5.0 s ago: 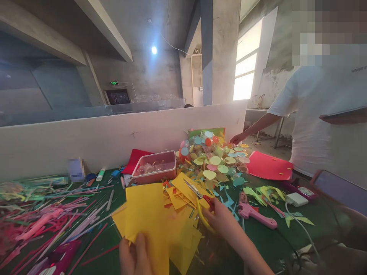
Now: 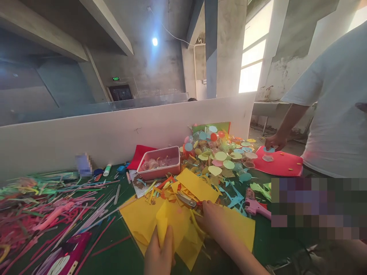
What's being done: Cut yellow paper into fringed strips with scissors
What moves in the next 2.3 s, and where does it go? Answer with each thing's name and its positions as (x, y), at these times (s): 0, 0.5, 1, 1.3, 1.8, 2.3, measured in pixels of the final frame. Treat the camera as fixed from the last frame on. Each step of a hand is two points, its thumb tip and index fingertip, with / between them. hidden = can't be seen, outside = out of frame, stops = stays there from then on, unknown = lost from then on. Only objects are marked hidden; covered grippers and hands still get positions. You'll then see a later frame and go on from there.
yellow paper sheet: (167, 222) (171, 222) (175, 222) (182, 226) (184, 230) (160, 230)
right hand: (199, 215)/(202, 211) (200, 212)/(201, 201) (201, 211)/(198, 205) (191, 210)/(191, 217) (197, 217)/(202, 224) (216, 208)/(222, 221)

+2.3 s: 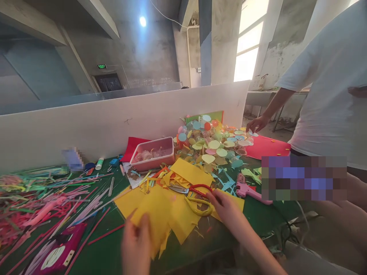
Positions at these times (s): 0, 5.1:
yellow paper sheet: (154, 217) (174, 196)
left hand: (146, 213)/(141, 208) (166, 192)/(167, 194)
right hand: (208, 193)/(213, 205) (201, 185)/(200, 191)

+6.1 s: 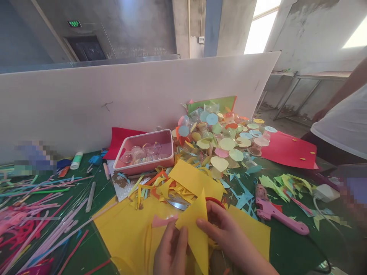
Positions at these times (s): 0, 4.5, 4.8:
yellow paper sheet: (195, 228) outside outside
left hand: (186, 225)/(183, 219) outside outside
right hand: (194, 220)/(201, 221) outside outside

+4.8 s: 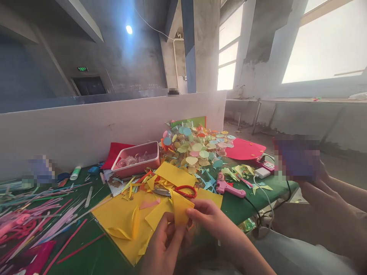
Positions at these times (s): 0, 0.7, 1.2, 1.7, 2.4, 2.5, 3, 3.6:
yellow paper sheet: (181, 209) (179, 211) (178, 211) (175, 212) (175, 213) (174, 215) (175, 222) (172, 222)
left hand: (187, 220)/(184, 225) (182, 221)/(179, 225) (182, 220)/(179, 226) (179, 218)/(176, 230) (178, 219)/(176, 225) (177, 217)/(173, 218) (171, 214)/(170, 211) (164, 213)/(162, 210)
right hand: (186, 209)/(183, 220) (187, 204)/(185, 226) (185, 203)/(183, 226) (179, 211)/(177, 224) (178, 210)/(178, 226) (177, 212)/(179, 228) (179, 211)/(179, 230) (178, 212)/(182, 230)

